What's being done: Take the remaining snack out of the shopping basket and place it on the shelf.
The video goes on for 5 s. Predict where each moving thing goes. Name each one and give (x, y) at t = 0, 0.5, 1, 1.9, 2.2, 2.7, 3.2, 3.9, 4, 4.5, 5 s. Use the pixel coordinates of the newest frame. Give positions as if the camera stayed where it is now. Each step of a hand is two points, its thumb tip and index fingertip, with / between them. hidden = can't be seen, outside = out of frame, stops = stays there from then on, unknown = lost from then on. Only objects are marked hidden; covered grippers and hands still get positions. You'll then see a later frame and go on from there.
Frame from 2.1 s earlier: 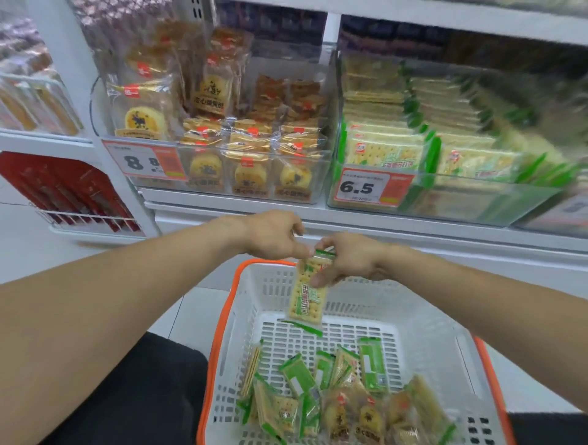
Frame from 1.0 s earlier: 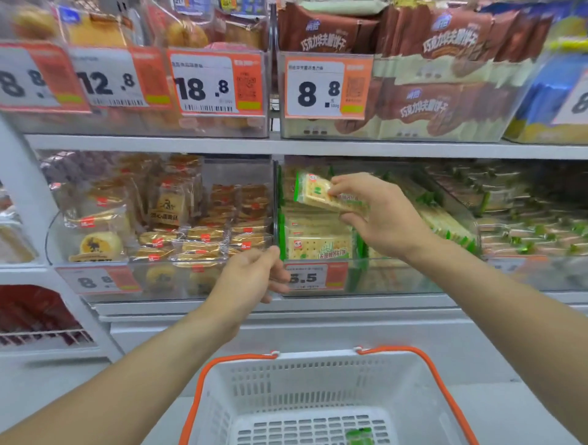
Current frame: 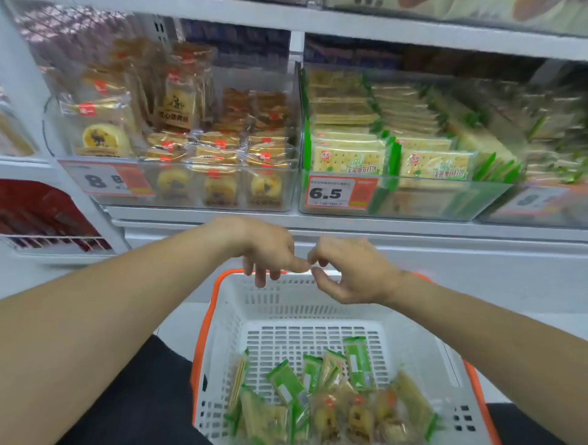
clear-wrapped egg yolk pastry: (327, 417) (326, 422) (304, 368) (294, 212) (224, 101) (171, 101) hidden hidden hidden hidden hidden
green-edged cracker packet: (288, 385) (288, 385) (288, 385) (288, 385) (288, 385) (288, 385) (288, 385) (282, 370) (288, 342) (331, 247) (345, 228)
left hand: (313, 263)/(289, 271) (313, 270)/(293, 276) (312, 272)/(293, 278) (299, 210)/(292, 202) (215, 154)/(230, 178) (241, 214)/(235, 232) (256, 237)/(247, 248) (281, 251)/(267, 258) (288, 253)/(272, 261) (322, 213)/(315, 255) (317, 234)/(335, 200)
right hand: (317, 264)/(314, 258) (316, 421)/(319, 397) (301, 347)/(315, 344) (310, 229)/(322, 229) (274, 138)/(289, 135) (174, 104)/(202, 106) (263, 273)/(267, 272) (288, 382)/(303, 380) (289, 354)/(310, 354) (328, 263)/(346, 252) (349, 274)/(359, 200)

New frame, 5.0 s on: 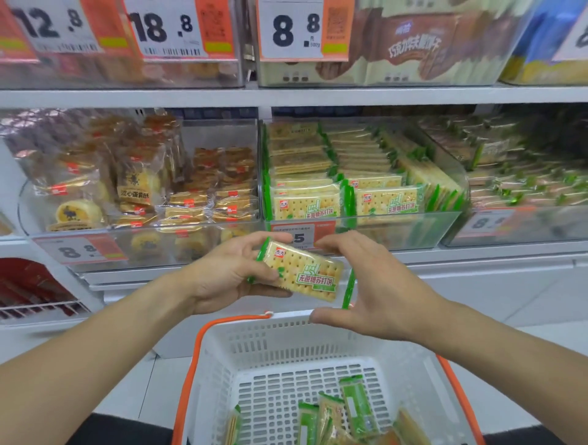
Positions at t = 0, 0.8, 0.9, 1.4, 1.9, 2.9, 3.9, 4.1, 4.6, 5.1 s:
green-edged cracker packet: (305, 272) (292, 176) (292, 175) (304, 175) stops
green-edged cracker packet: outside outside outside outside outside (236, 419) (310, 262) (326, 236) (371, 141) (348, 129)
left hand: (279, 280)/(296, 244) (280, 252)/(291, 263) (282, 257)/(292, 268) (270, 277)/(267, 287) (271, 302)/(259, 311) (275, 309)/(262, 316) (287, 286)/(302, 263) (304, 255)/(314, 229) (301, 206)/(293, 175) (314, 235)/(302, 192)
right hand: (309, 318)/(313, 243) (310, 176)/(288, 165) (311, 176)/(288, 164) (294, 320)/(291, 315) outside (241, 433)/(243, 436) (317, 285)/(315, 219) (336, 258)/(328, 228) (370, 151)/(376, 133) (359, 143)/(343, 128)

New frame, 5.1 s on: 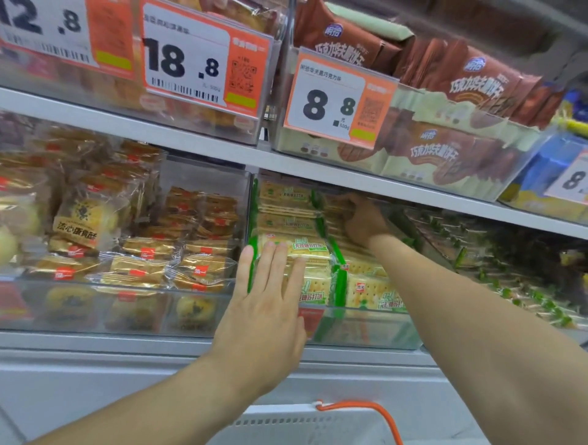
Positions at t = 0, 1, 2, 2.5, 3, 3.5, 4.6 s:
green-edged cracker packet: outside outside outside (325, 416) (362, 387) (382, 260) (355, 228)
left hand: (296, 322)/(289, 266) (263, 407)/(261, 403) (246, 408)/(244, 401) (276, 398)/(278, 392) (308, 363)/(316, 357) (313, 343)/(325, 336) (297, 426)/(273, 417)
right hand: (349, 219)/(335, 201) outside outside (349, 414)/(335, 380) (357, 436)/(344, 339) (380, 278)/(377, 248) (339, 345)/(332, 338)

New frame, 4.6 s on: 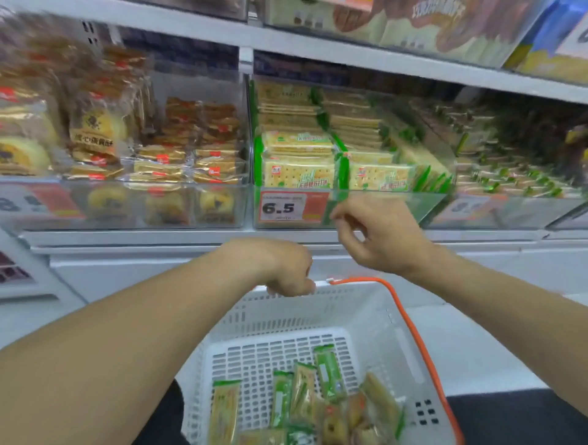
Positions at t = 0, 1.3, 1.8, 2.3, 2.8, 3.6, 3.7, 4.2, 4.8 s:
green-edged cracker packet: hidden (260, 319) (272, 271) (309, 209) (374, 132) (366, 135) stops
green-edged cracker packet: (262, 438) (262, 438) (262, 438) (262, 438) (262, 438) (262, 438) (262, 438) (262, 438) outside
left hand: (312, 283)/(292, 282) (280, 296)/(256, 285) (270, 261)/(282, 251) (303, 233)/(309, 209) (320, 201)/(316, 192) (312, 236)/(301, 247) (305, 252)/(286, 268) (287, 288)/(270, 303) (289, 301)/(276, 311)
right hand: (342, 217)/(336, 215) (272, 285)/(271, 295) (338, 241)/(332, 228) (319, 224)/(341, 177) (378, 156)/(374, 120) (369, 147)/(365, 146) (339, 198)/(337, 196) (283, 404)/(280, 409) (262, 436)/(265, 423)

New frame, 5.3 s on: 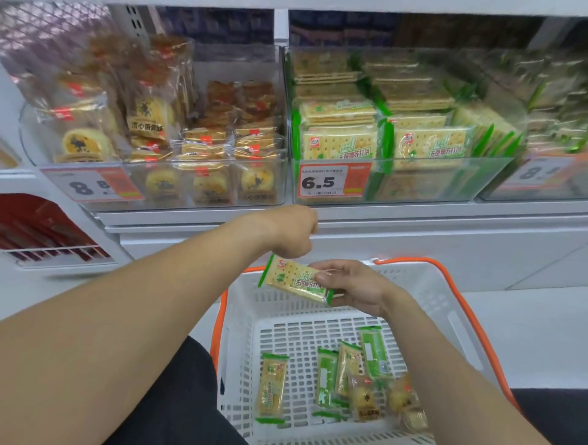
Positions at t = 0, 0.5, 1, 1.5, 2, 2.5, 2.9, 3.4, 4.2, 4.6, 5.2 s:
green-edged cracker packet: (297, 279) (342, 235) (398, 166) (425, 112) (433, 112) stops
clear-wrapped egg yolk pastry: (364, 399) (364, 399) (364, 399) (364, 399) (364, 399) (364, 399) (370, 412) (331, 371) (296, 229) (259, 228) (274, 198)
left hand: (309, 240)/(312, 228) (333, 241)/(326, 228) (374, 162)/(378, 174) (355, 165)/(370, 179) (364, 203)/(368, 218) (338, 258)/(329, 265) (355, 274)/(337, 281) (349, 286)/(328, 287) (306, 234)/(305, 202) (279, 229)/(272, 211) (271, 166)/(279, 175)
right hand: (315, 278)/(308, 273) (356, 262)/(355, 201) (393, 196)/(377, 158) (442, 132)/(415, 108) (393, 190)/(412, 198) (348, 378)/(356, 348) (358, 407)/(352, 380) (321, 358)/(339, 351) (327, 216)/(329, 212) (328, 169)/(334, 156) (299, 186)/(313, 183)

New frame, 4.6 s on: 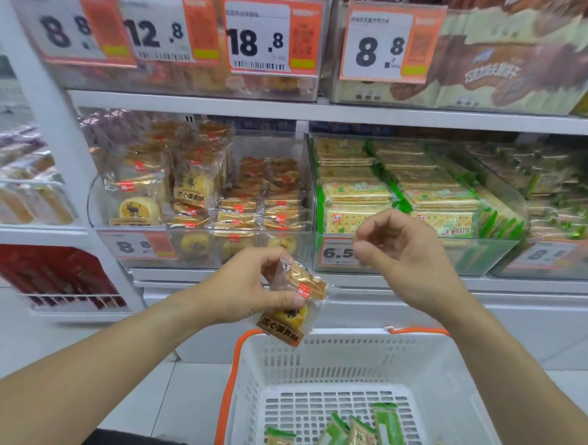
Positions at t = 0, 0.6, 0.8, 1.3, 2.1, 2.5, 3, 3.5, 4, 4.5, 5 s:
clear-wrapped egg yolk pastry: (292, 303) (308, 276) (298, 267) (221, 174) (188, 196) stops
green-edged cracker packet: (361, 433) (361, 433) (361, 433) (361, 433) (361, 433) outside (364, 441) (370, 443) (368, 415) (400, 421) (429, 311)
left hand: (304, 299)/(297, 281) (304, 244)/(308, 250) (292, 230)/(299, 236) (182, 236)/(178, 225) (283, 349)/(277, 358) outside outside outside/(357, 443) (337, 439)/(339, 426) (375, 403)/(365, 384) (401, 300)/(389, 291)
right hand: (351, 247)/(357, 237) (325, 260)/(338, 259) (302, 277)/(320, 241) (224, 183)/(247, 162) (285, 300)/(287, 286) outside outside (349, 436)/(341, 422) outside/(396, 418) (414, 411)/(397, 384) (430, 342)/(418, 293)

